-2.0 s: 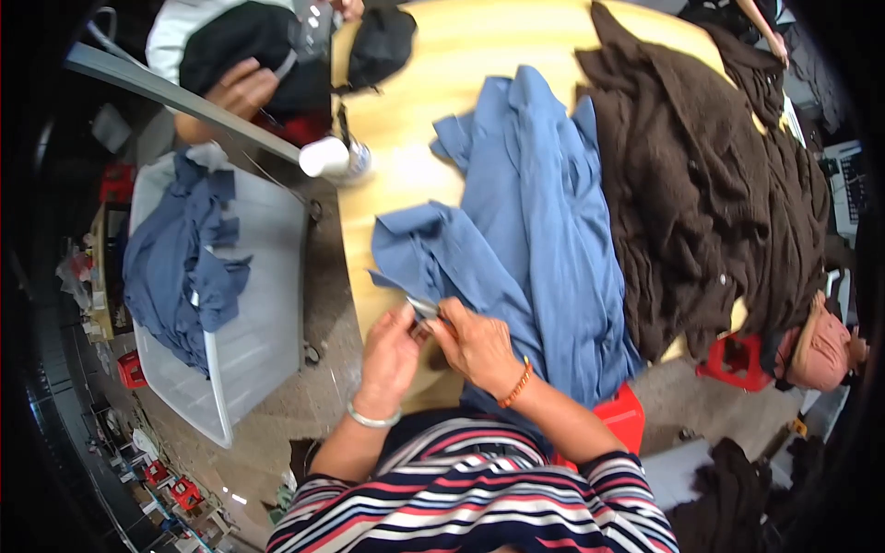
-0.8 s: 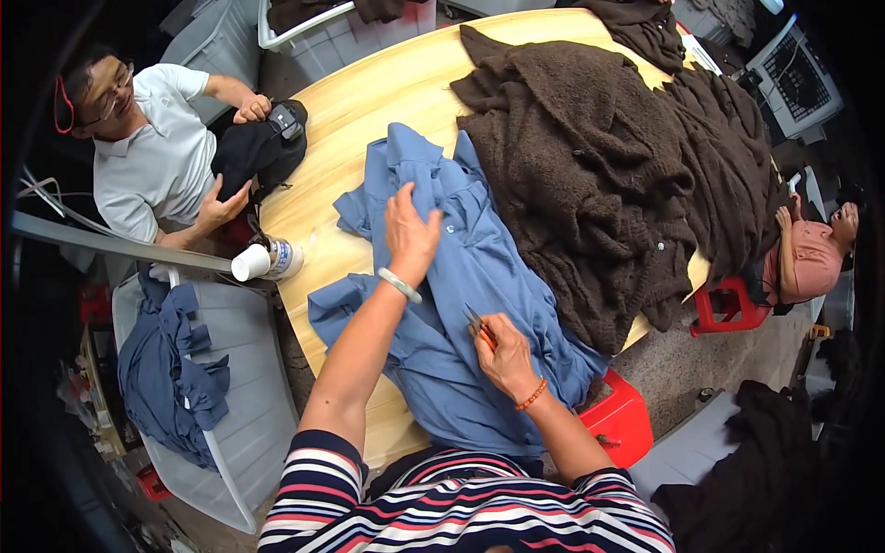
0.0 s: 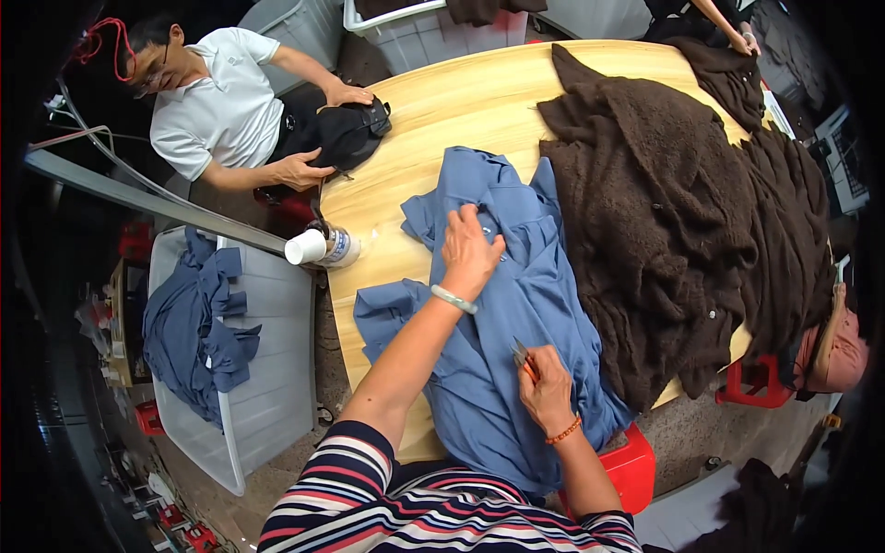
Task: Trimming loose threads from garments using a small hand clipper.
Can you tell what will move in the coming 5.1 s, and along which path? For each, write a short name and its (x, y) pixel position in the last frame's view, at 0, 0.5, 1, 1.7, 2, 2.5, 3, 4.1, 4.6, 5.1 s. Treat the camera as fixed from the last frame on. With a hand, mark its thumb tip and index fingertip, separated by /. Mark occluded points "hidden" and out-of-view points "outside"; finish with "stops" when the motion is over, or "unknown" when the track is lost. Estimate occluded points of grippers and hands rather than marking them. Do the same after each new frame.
orange-handled thread clipper: (526, 361) (526, 358) (509, 277) (486, 277) (507, 295) (503, 318) (512, 325) (484, 313) (479, 315) (492, 312)
blue collared shirt: (505, 283) (500, 284) (498, 262) (480, 252) (493, 250) (487, 260) (492, 279) (498, 280) stops
left hand: (500, 236)/(473, 209) (445, 246)/(440, 240) (458, 242)/(469, 258) (436, 264)/(445, 262) (449, 269)/(463, 267) (484, 289)/(480, 298) (453, 297)/(450, 291) (457, 307)/(452, 299) (457, 307)/(453, 299) (458, 300)/(458, 292)
right hand: (527, 366)/(528, 356) (525, 362)/(528, 351) (505, 286)/(509, 269) (486, 287)/(490, 268) (510, 295)/(509, 283) (509, 316)/(504, 305) (501, 334)/(516, 313) (482, 328)/(494, 315) (483, 326)/(492, 319) (485, 320)/(497, 301)

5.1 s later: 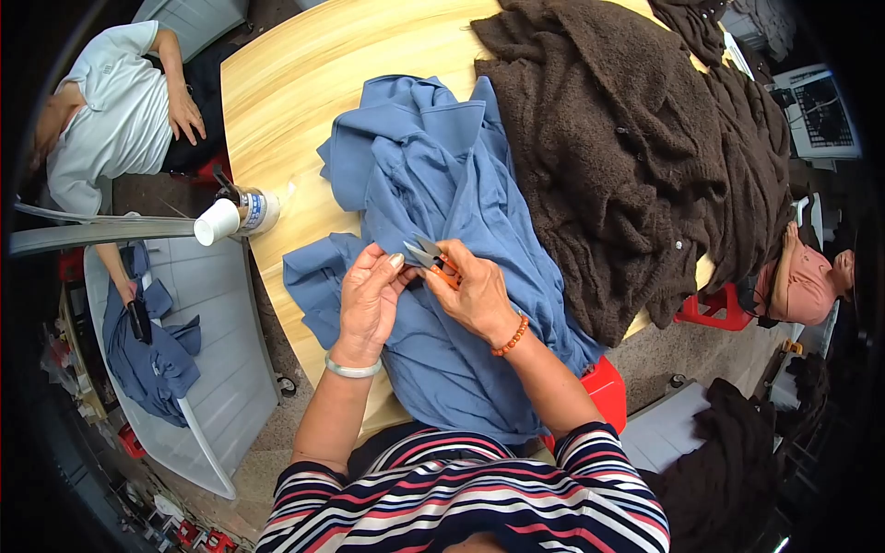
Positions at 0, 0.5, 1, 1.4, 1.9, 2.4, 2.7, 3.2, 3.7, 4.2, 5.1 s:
orange-handled thread clipper: (433, 261) (436, 264) (410, 273) (405, 263) (407, 261) (400, 257) (400, 258) (405, 262) (423, 265) (423, 265) (390, 258)
blue collared shirt: (436, 218) (434, 220) (426, 219) (423, 219) (422, 221) (423, 219) (422, 219) (424, 219) (424, 218) (417, 217) (412, 217)
left hand: (392, 253)/(391, 244) (366, 235)/(367, 232) (369, 261)/(377, 242) (372, 263)/(379, 240) (371, 262)/(375, 237) (374, 263)/(379, 238) (376, 262)/(380, 239) (378, 261)/(380, 238) (366, 239)/(373, 228) (354, 247)/(364, 243) (364, 259)/(373, 244)
right hand: (426, 271)/(438, 248) (426, 275)/(441, 253) (397, 287)/(419, 263) (399, 282)/(417, 257) (402, 281)/(421, 256) (401, 275)/(420, 262) (402, 274)/(421, 266) (404, 279)/(422, 259) (411, 278)/(424, 255) (417, 276)/(429, 257) (389, 273)/(406, 259)

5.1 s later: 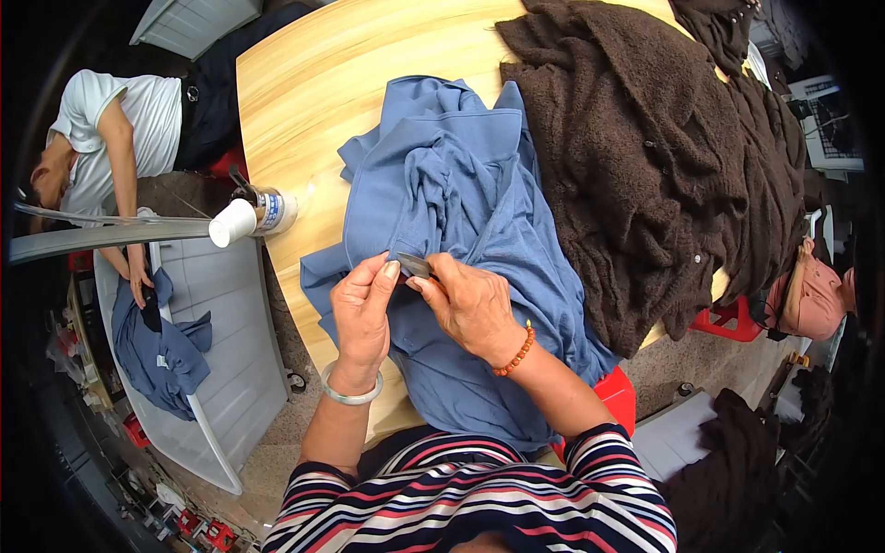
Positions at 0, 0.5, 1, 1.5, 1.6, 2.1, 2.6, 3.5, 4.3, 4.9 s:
orange-handled thread clipper: (416, 267) (420, 267) (431, 267) (515, 229) (544, 217) (373, 393) (523, 268) (488, 244) (411, 234) (500, 278)
blue collared shirt: (436, 221) (438, 221) (438, 220) (432, 223) (408, 248) (393, 339) (428, 374) stops
blue collared shirt: hidden hidden hidden hidden hidden (469, 221) (469, 221) (441, 228) stops
left hand: (390, 266)/(399, 251) (391, 264)/(401, 247) (391, 262)/(405, 245) (323, 273)/(327, 246) (256, 305)/(258, 265) (274, 349)/(271, 342) (462, 228)/(441, 186) (392, 211)/(378, 204) (330, 229)/(336, 219) (376, 176)/(379, 169)
right hand: (415, 282)/(433, 268) (418, 281)/(435, 268) (423, 280)/(443, 267) (496, 232)/(508, 235) (522, 214)/(528, 220) (376, 400)/(385, 383) (508, 266)/(512, 276) (473, 250)/(483, 246) (427, 240)/(418, 219) (493, 271)/(486, 264)

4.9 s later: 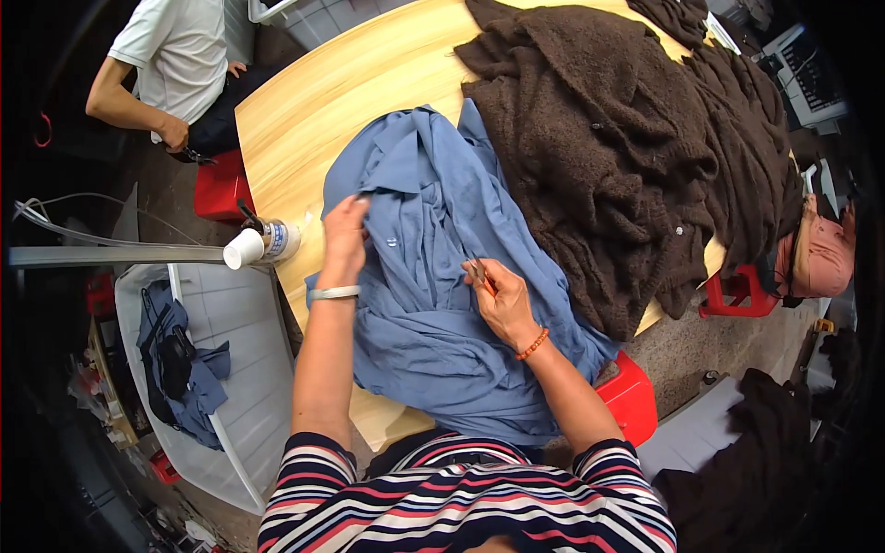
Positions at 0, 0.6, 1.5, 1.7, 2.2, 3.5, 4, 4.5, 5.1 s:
orange-handled thread clipper: (481, 276) (402, 256) (402, 301) (393, 283) (393, 302) (413, 276) (411, 276) (409, 273) (417, 271)
left hand: (363, 201)/(366, 195) (355, 204)/(352, 207) (367, 258)/(366, 268) (358, 265)/(361, 267) (359, 265)/(365, 267) (382, 272)/(381, 261) stops
right hand: (473, 271)/(466, 265) (395, 265)/(394, 240) (412, 304)/(403, 288) (400, 283)/(387, 264) (415, 296)/(404, 281) (413, 291)/(426, 272) (413, 289)/(430, 282) (413, 286)/(428, 279) (419, 282)/(433, 274)

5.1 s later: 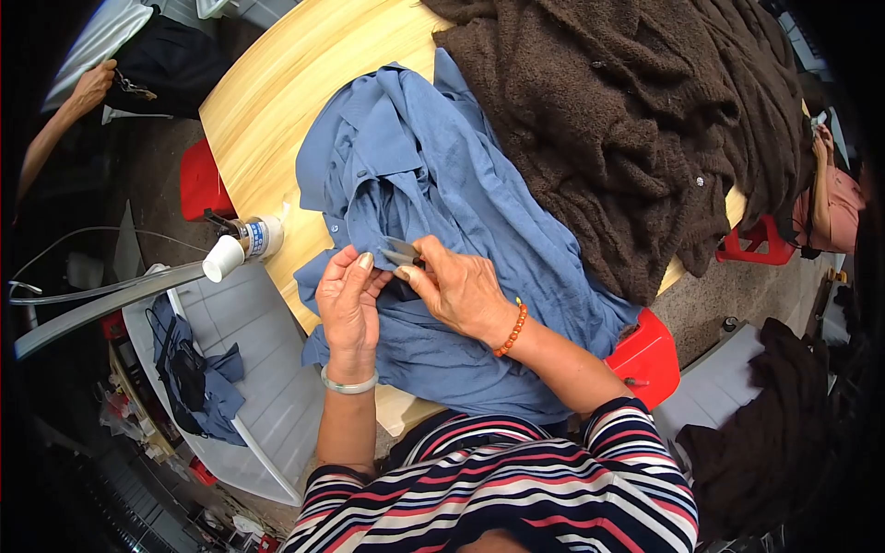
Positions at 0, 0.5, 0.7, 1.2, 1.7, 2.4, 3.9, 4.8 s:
orange-handled thread clipper: (405, 254) (410, 252) (406, 262) (405, 275) (411, 253) (400, 244) (428, 230) (388, 217)
blue collared shirt: (418, 212) (419, 211) (418, 212) (415, 215) (414, 210) (418, 207) (417, 197) (415, 186)
left hand: (361, 259)/(357, 246) (367, 236)/(357, 222) (372, 205)/(357, 195) (342, 203)/(351, 201) (353, 237)/(349, 200) (365, 240)/(349, 195) (358, 180)/(339, 155) (347, 207)/(367, 196)
right hand: (409, 267)/(423, 255) (398, 266)/(412, 241) (397, 277)/(411, 253) (402, 289)/(410, 262) (402, 272)/(414, 241) (397, 261)/(412, 237) (419, 243)/(438, 231) (386, 234)/(403, 213)

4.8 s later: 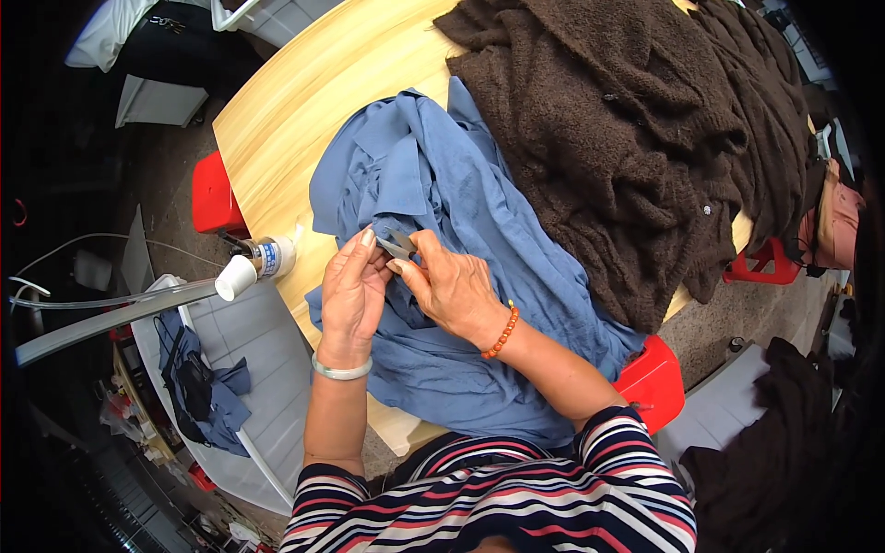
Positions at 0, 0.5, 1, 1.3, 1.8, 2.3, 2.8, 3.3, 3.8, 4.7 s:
orange-handled thread clipper: (401, 247) (409, 242) (455, 231) (408, 281) (400, 340) (415, 364) (409, 364) (416, 322) (392, 264) (411, 285)
blue collared shirt: (429, 218) (430, 216) (375, 257) (308, 340) (311, 400) stops
blue collared shirt: hidden hidden hidden (413, 218) (413, 218) (421, 239) (422, 238) (408, 245) (396, 222) (387, 233)
left hand: (361, 235)/(381, 225) (365, 238)/(386, 225) (260, 293)/(264, 260) (230, 420)/(227, 395) (303, 365)/(281, 361) (385, 246)/(372, 264) (375, 252)/(364, 258) (339, 269)/(347, 273) (318, 272)/(333, 257) (323, 275)/(336, 258)
right hand: (399, 264)/(416, 243) (408, 254)/(421, 245) (436, 246)/(459, 237) (398, 303)/(412, 280) (412, 347)/(399, 335) (425, 366)/(425, 359) (420, 363)/(423, 358) (427, 328)/(416, 317) (390, 272)/(380, 246) (406, 297)/(405, 273)

